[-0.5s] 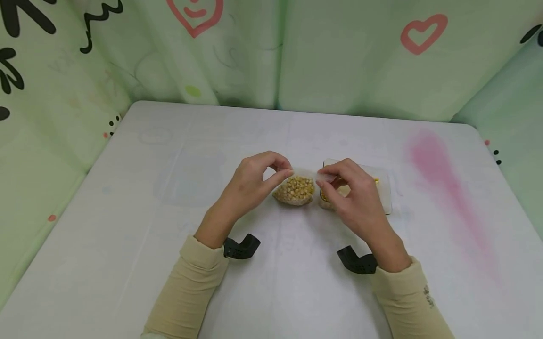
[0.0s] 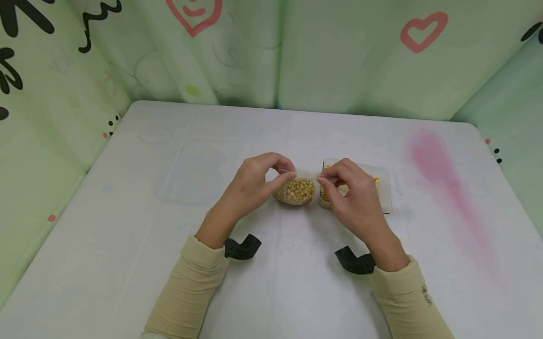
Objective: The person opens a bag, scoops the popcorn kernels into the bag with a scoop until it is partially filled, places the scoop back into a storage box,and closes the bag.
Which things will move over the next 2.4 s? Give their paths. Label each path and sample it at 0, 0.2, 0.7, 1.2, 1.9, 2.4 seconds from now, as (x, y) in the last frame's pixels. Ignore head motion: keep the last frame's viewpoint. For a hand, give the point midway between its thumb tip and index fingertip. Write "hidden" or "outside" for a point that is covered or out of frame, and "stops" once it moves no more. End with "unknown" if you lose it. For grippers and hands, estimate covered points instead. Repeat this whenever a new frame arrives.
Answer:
right hand: (326, 180) (323, 182) (320, 183) (317, 183) (313, 185) (323, 181)

